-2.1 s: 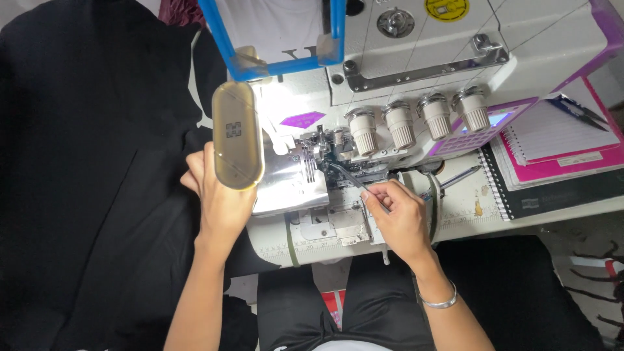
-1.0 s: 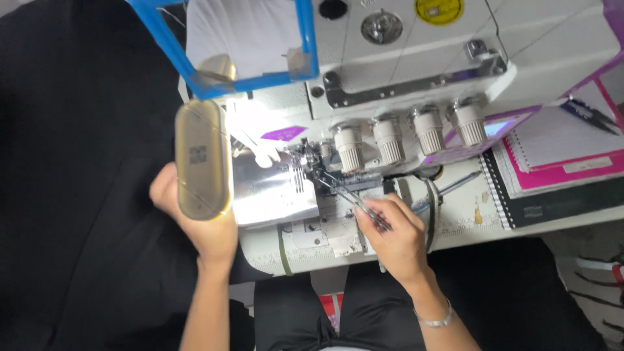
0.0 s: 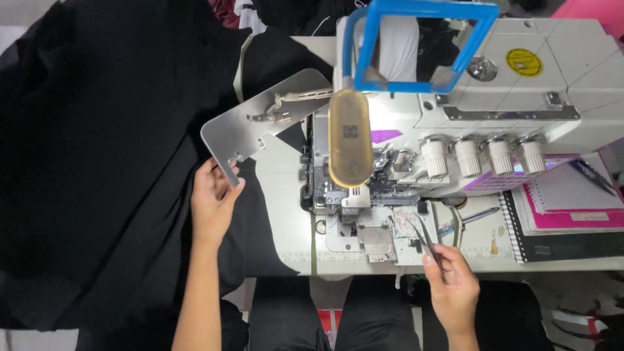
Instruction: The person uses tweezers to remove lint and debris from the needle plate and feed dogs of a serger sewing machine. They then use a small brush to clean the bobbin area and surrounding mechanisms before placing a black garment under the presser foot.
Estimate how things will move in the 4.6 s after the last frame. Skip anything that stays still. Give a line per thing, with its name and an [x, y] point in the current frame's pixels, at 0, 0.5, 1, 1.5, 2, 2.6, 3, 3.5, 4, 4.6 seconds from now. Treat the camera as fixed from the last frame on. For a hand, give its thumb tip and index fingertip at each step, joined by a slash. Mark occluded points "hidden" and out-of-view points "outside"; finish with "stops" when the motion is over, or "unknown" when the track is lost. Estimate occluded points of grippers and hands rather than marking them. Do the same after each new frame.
metal tweezers: [428, 244] [406, 276] [421, 282] [418, 283] [422, 290] [427, 284] [424, 296] [414, 299] [414, 299] [452, 286]
hinged metal cloth plate: [261, 119] [250, 134] stops
left hand: [238, 184]/[220, 159] [317, 202]/[321, 203] [323, 158]/[326, 149] [363, 181]/[361, 176] [344, 177]/[338, 164] [331, 174]/[331, 182] [325, 180]/[332, 174] [351, 183]/[354, 179] [344, 266]/[347, 276] [108, 263]/[118, 278]
right hand: [428, 263]/[434, 249] [419, 288]/[425, 275] [459, 266]/[440, 272] [440, 266]/[426, 274] [442, 274]/[427, 281] [419, 281]/[430, 280] [417, 292]/[422, 292] [405, 295]/[411, 296] [406, 296]/[411, 296] [460, 281]/[453, 279]

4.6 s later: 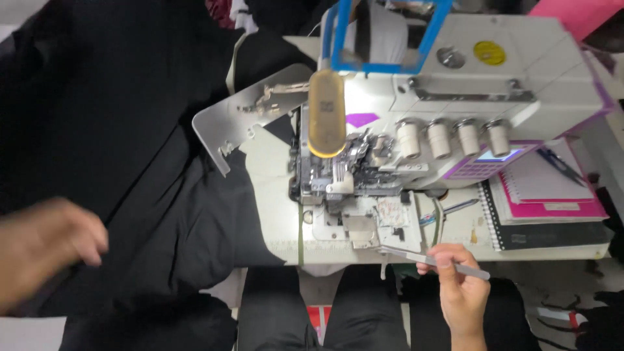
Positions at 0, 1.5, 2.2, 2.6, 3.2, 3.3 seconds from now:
metal tweezers: [434, 262] [382, 201] [374, 193] [374, 198] [384, 207] [395, 213]
left hand: [102, 237]/[111, 254] [325, 228]/[326, 228] [322, 236]/[323, 235] [322, 238]/[323, 238] [316, 176]/[311, 171] [327, 174]/[318, 168]
right hand: [441, 257]/[436, 257] [391, 215]/[387, 206] [380, 202]/[378, 205] [379, 208]/[379, 206] [388, 217]/[390, 208] [394, 225]/[396, 212]

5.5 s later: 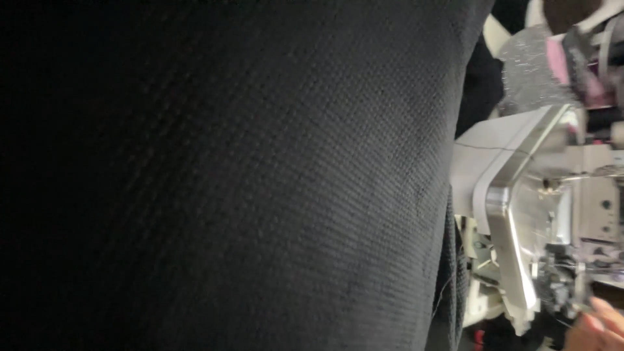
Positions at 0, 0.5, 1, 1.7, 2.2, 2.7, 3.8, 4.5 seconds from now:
metal tweezers: [582, 291] [478, 320] [548, 330] [527, 255] [536, 252] [522, 250] [522, 248] [531, 250]
right hand: [578, 305]/[585, 313] [497, 349]/[490, 328] outside [525, 278]/[529, 278] stops

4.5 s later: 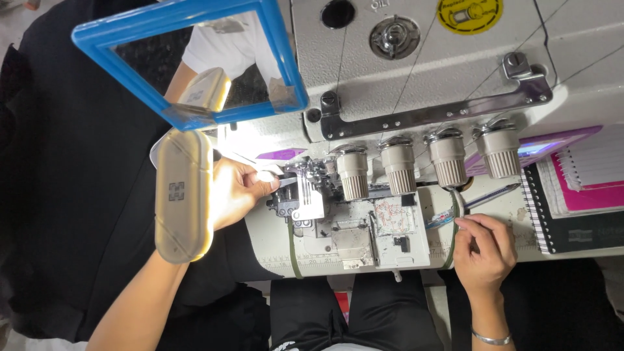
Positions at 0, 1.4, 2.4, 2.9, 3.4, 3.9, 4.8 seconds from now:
metal tweezers: [278, 182] [224, 199] [266, 184] [163, 209] [394, 265] [456, 274] [463, 281]
left hand: [275, 181]/[238, 194] [219, 217]/[218, 203] [256, 193]/[261, 189] [152, 220]/[161, 223] [280, 255]/[277, 247] [293, 180]/[295, 189] [275, 189]/[281, 184]
right hand: [474, 219]/[460, 218] [482, 218]/[464, 212] [491, 219]/[478, 210] [477, 217]/[465, 211] [407, 264]/[386, 268] [458, 263]/[443, 270] [447, 277]/[441, 275]

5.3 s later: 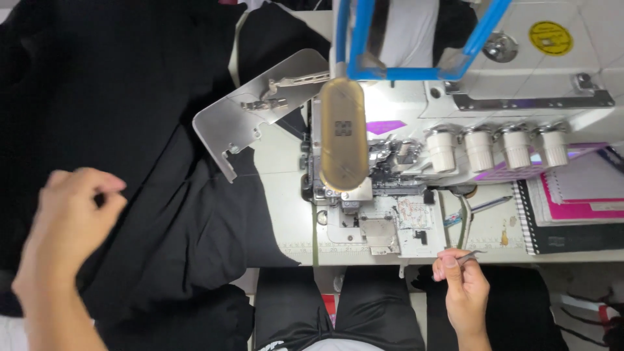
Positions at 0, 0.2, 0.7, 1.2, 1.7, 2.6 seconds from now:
metal tweezers: [459, 261] [447, 258] [436, 265] [422, 259] [405, 268] [425, 225]
thin black thread: [261, 174] [266, 174] [267, 169] [267, 164] [268, 159] hidden
left hand: [115, 195]/[112, 184] [203, 183]/[202, 169] [250, 152]/[253, 162] [68, 130]/[70, 135] [230, 151]/[236, 149] [313, 159]/[322, 154]
right hand: [449, 260]/[440, 258] [437, 261]/[427, 253] [421, 270]/[415, 260] [408, 264]/[402, 256] [391, 273]/[386, 263] [423, 235]/[424, 219]

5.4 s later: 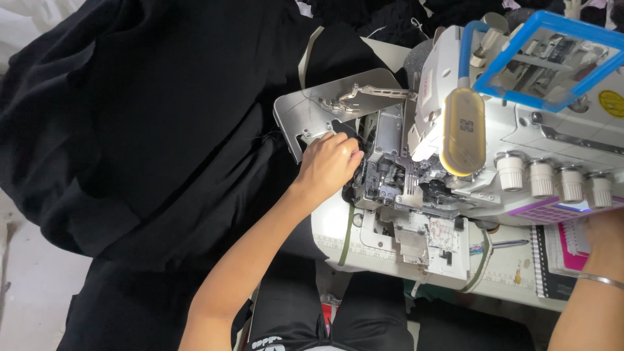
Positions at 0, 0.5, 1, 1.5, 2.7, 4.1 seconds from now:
metal tweezers: hidden [614, 260] [563, 229] [593, 230] hidden hidden
dark blue thread snips: hidden outside outside outside [312, 243] outside
left hand: [360, 153]/[353, 156] [353, 158]/[352, 156] [345, 159]/[328, 164] [349, 164]/[342, 168] [282, 223]/[274, 231] [367, 345]/[370, 350]

